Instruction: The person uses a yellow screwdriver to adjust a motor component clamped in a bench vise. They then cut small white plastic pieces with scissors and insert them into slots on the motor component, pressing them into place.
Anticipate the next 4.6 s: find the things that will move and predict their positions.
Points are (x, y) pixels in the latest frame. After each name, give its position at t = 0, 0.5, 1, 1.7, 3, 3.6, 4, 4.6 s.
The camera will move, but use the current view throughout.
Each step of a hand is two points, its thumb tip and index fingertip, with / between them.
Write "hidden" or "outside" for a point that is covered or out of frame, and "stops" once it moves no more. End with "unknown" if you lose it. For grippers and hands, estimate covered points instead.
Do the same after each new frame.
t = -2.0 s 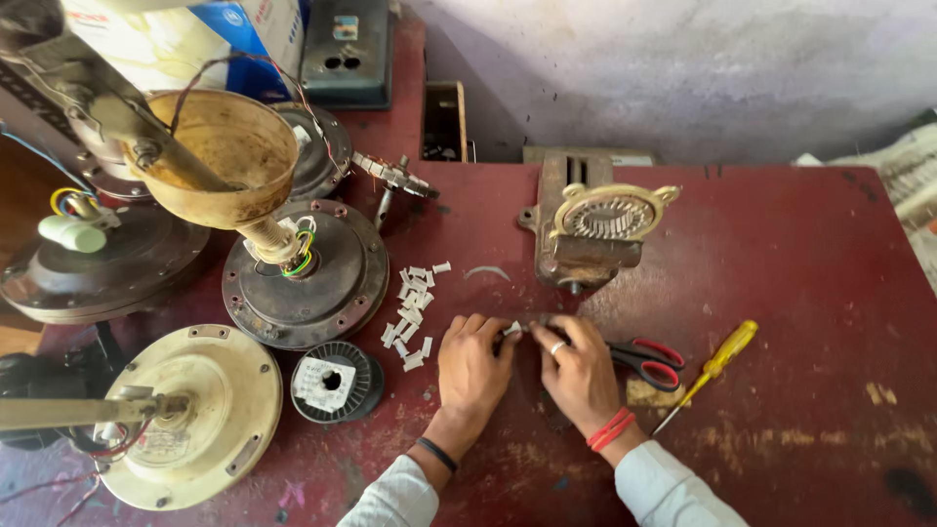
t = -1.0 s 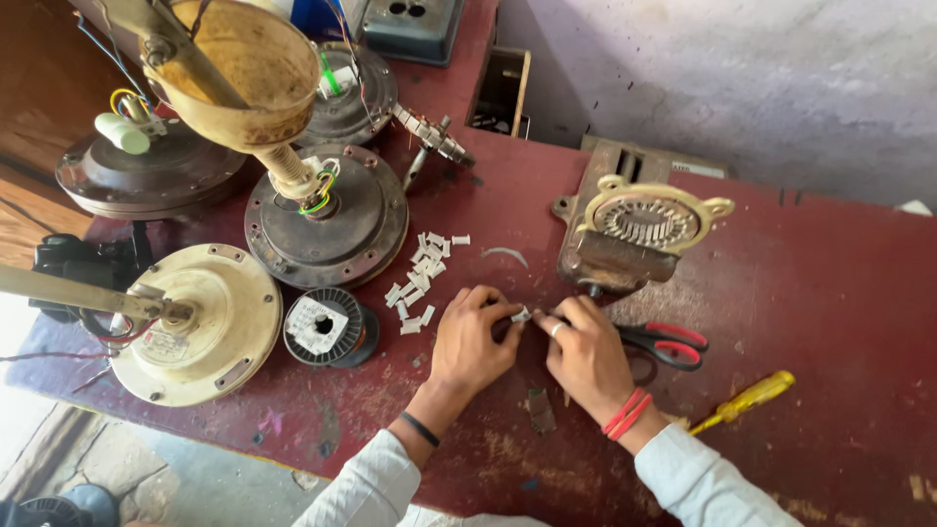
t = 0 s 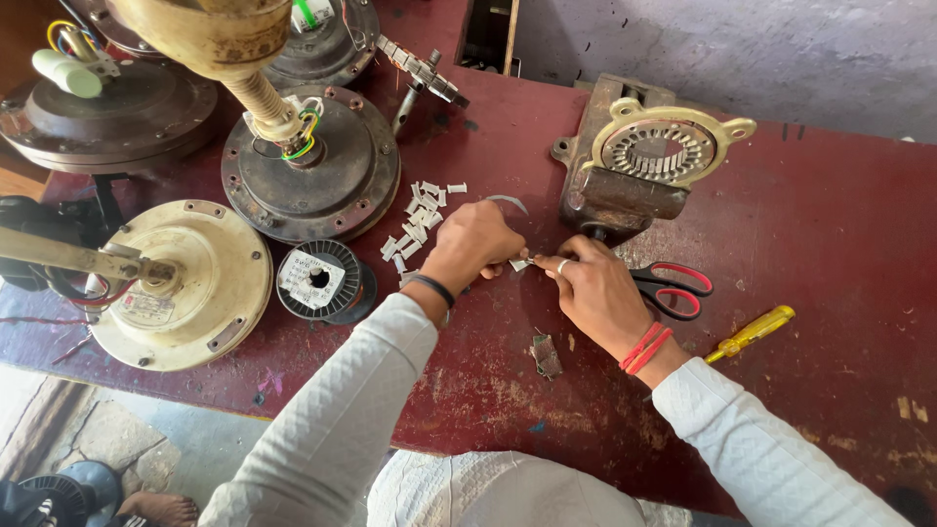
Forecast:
red and black scissors: (644, 284) (647, 280) (647, 269) (643, 278) (649, 308) (651, 308) (644, 299) (632, 290)
left hand: (518, 249)/(502, 259) (514, 247)/(501, 236) (511, 252)/(496, 243) (512, 245)/(502, 234) (506, 275)/(507, 250) (514, 277)/(511, 257) (502, 269)/(512, 259) (519, 254)/(511, 242)

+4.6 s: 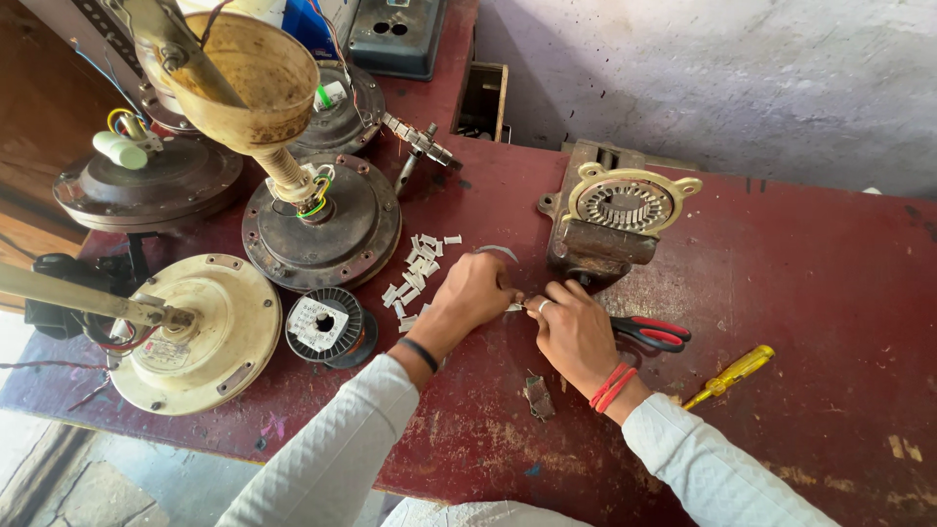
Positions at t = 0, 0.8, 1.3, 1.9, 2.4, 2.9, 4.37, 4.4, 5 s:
red and black scissors: (624, 326) (634, 326) (628, 319) (620, 359) (622, 363) (640, 349) (626, 339) (627, 338) (616, 354)
small white plastic piece: (514, 306) (516, 304) (516, 307) (504, 329) (514, 335) (504, 322) hidden hidden hidden
left hand: (517, 295)/(508, 284) (516, 294)/(506, 268) (512, 285)/(503, 275) (513, 315)/(495, 292) (505, 312)/(498, 298) (506, 319)/(480, 319) (509, 317)/(492, 300) (510, 316)/(491, 299) (524, 327)/(495, 306)
right hand: (540, 312)/(535, 307) (546, 310)/(541, 305) (553, 319)/(540, 307) (537, 346)/(527, 336) (540, 356)/(524, 342) (553, 333)/(548, 320) (530, 314)/(538, 317) stops

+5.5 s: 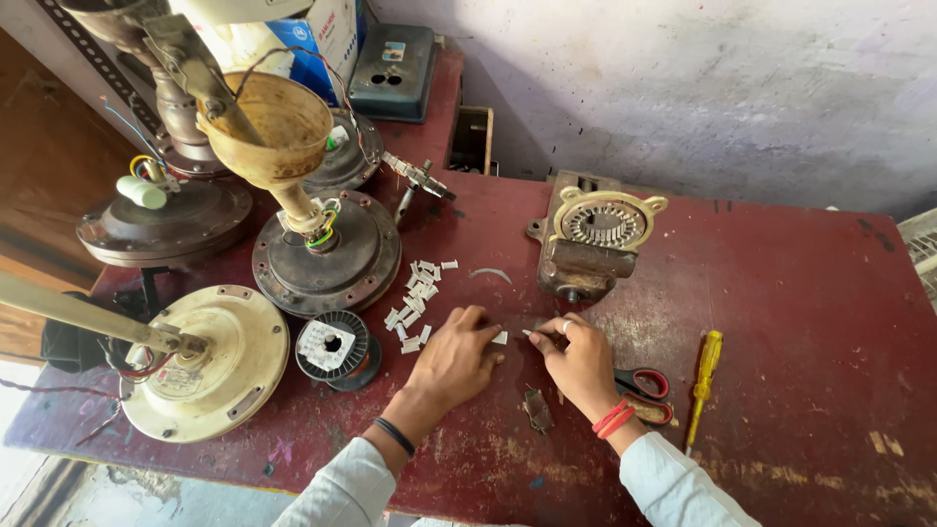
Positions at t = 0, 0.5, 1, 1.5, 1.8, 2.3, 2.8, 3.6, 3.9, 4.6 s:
red and black scissors: (624, 384) (627, 384) (627, 381) (624, 378) (621, 380) (615, 354) (604, 325) (606, 333) (605, 323) (615, 353)
small white plastic piece: (501, 337) (508, 342) (501, 325) (494, 307) (493, 313) (508, 324) (508, 323) (510, 321) (511, 318) (513, 327)
left hand: (499, 358)/(495, 328) (512, 361)/(502, 337) (499, 332)/(498, 329) (496, 334)/(496, 314) (494, 320)/(490, 309) (501, 327)/(510, 313) (497, 325)/(513, 314) (499, 328)/(510, 313) (501, 324)/(509, 313) (499, 327)/(503, 320)
right hand: (533, 335)/(541, 333) (536, 336)/(544, 336) (537, 334)/(545, 334) (535, 334)/(543, 333) (532, 337)/(539, 337) (535, 328)/(535, 320) (539, 331)/(526, 313) (542, 341)/(528, 325) (541, 326)/(528, 310) (545, 350)/(533, 338)

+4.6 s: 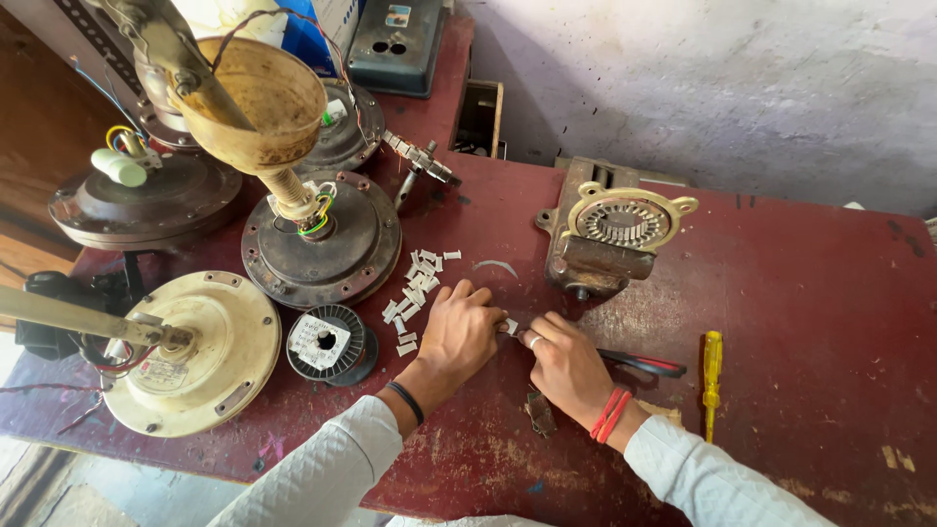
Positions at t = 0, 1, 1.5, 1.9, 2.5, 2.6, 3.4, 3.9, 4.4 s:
red and black scissors: (616, 357) (620, 358) (612, 353) (618, 365) (632, 388) (630, 383) (600, 326) (607, 331) (609, 344)
left hand: (495, 326)/(499, 318) (518, 384)/(512, 341) (526, 381)/(517, 342) (522, 387)/(514, 342) (496, 338)/(491, 332) (490, 329)/(493, 318) (484, 334)/(502, 321) (500, 346)/(497, 320) (493, 341)/(495, 325)
right hand: (543, 352)/(530, 339) (533, 334)/(530, 327) (536, 330)/(534, 324) (536, 335)/(533, 331) (539, 328)/(542, 325) (537, 331)/(538, 325) (535, 335)/(521, 320) (541, 349)/(527, 331) (534, 339)/(528, 332)

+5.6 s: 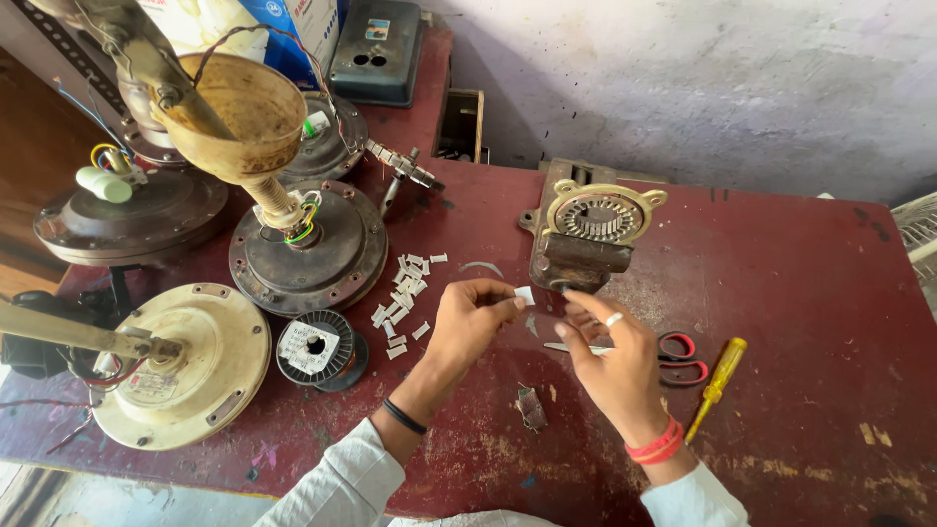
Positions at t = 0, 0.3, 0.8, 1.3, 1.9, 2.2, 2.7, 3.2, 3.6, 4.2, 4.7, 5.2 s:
small white plastic piece: (524, 296) (530, 304) (534, 307) (545, 307) (536, 307) (537, 309) (544, 307) (539, 304) (548, 298) (594, 245) (601, 241) (602, 238)
left hand: (519, 305)/(521, 304) (522, 309)/(527, 303) (528, 313)/(530, 315) (533, 308)/(535, 293) (538, 312)/(543, 304) (528, 303)/(534, 298) (531, 305)/(544, 296) (535, 299)/(546, 296) (543, 298)/(555, 291) (579, 251)/(567, 207) (593, 238)/(566, 208) (595, 236)/(563, 214)
right hand: (561, 327)/(567, 293) (533, 330)/(539, 287) (536, 326)/(536, 291) (549, 321)/(545, 291) (546, 318)/(555, 298) (536, 323)/(555, 285) (546, 320)/(547, 302) (546, 315)/(547, 299) (555, 312)/(557, 297) (597, 256)/(606, 252) (601, 251)/(612, 249) (599, 244)/(610, 246)

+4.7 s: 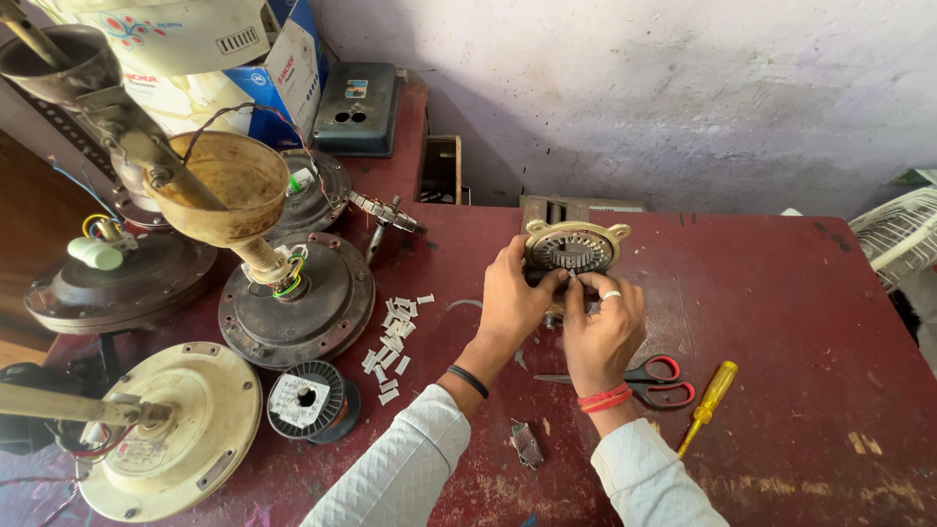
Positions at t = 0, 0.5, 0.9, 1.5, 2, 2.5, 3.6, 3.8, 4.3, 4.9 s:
left hand: (565, 271)/(538, 244) (567, 269)/(536, 250) (556, 267)/(537, 242) (568, 274)/(536, 246) (567, 269)/(537, 242) (566, 276)/(535, 244) (553, 264)/(535, 240) (555, 261)/(537, 245) (555, 258)/(549, 228) (561, 249)/(557, 241)
right hand: (573, 283)/(584, 281) (571, 277)/(582, 278) (571, 281)/(578, 273) (575, 280)/(603, 268) (577, 277)/(609, 267) (577, 276)/(607, 261) (575, 275)/(596, 254) (571, 272)/(587, 250) (576, 284)/(595, 259) (570, 274)/(575, 248)

